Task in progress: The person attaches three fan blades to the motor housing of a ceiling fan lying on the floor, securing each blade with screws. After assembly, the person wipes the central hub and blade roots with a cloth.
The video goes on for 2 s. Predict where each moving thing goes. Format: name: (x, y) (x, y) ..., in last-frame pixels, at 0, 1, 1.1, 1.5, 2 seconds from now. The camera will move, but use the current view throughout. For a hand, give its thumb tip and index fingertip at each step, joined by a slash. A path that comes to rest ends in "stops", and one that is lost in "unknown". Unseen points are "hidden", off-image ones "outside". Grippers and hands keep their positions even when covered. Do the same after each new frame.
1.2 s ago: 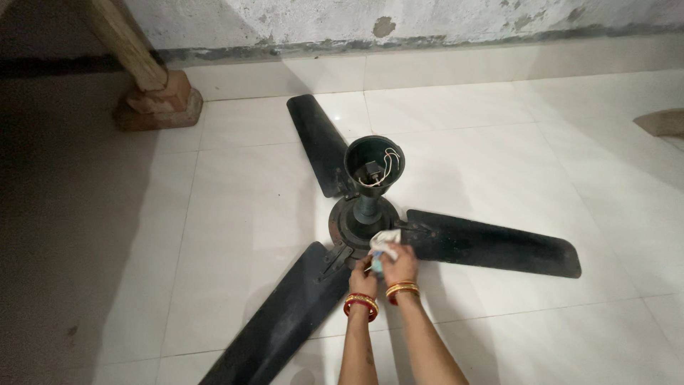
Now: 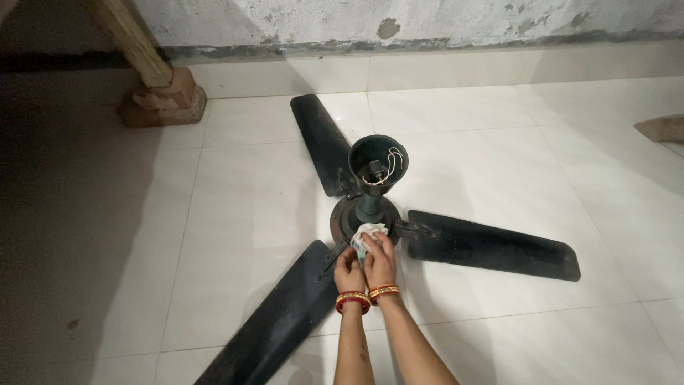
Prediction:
white and blue patterned cloth: (368, 236) (355, 255) (364, 249) (419, 236) (346, 247)
left hand: (355, 259)/(352, 248) (344, 261)/(341, 251) (346, 260)/(344, 251) (348, 260)/(347, 250) (333, 260)/(331, 252)
right hand: (369, 255)/(362, 236) (364, 264)/(362, 251) (373, 258)/(375, 244) (417, 247)/(427, 236) (341, 268)/(336, 257)

